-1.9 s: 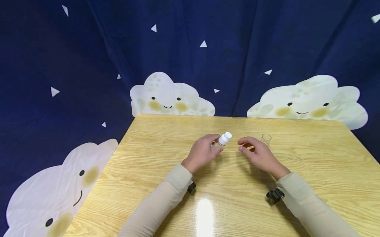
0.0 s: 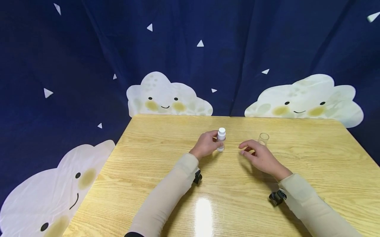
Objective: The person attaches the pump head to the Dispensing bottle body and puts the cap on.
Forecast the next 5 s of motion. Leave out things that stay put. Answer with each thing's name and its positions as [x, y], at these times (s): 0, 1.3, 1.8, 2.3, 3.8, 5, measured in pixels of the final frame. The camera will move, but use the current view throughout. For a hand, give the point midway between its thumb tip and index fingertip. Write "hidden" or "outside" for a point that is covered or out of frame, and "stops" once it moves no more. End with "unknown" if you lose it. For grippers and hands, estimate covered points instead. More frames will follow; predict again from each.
right hand: [242, 150] [245, 149] [262, 139] [264, 134] [262, 142] [259, 140]

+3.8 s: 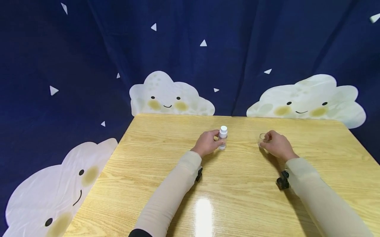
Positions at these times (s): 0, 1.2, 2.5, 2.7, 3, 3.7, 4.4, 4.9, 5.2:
clear plastic cap: [262, 140] [259, 138] [259, 138] [260, 138] [260, 137] [254, 137] [249, 130] [246, 126] [241, 124]
right hand: [264, 142] [261, 139] [264, 137] [264, 138] [264, 138] [259, 133] [252, 126] [247, 124] [243, 123]

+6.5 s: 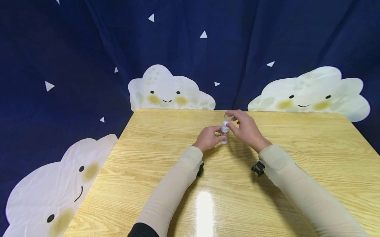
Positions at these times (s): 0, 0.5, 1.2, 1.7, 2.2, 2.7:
right hand: [228, 119] [226, 122] [226, 124] [225, 124] [227, 123] [236, 122]

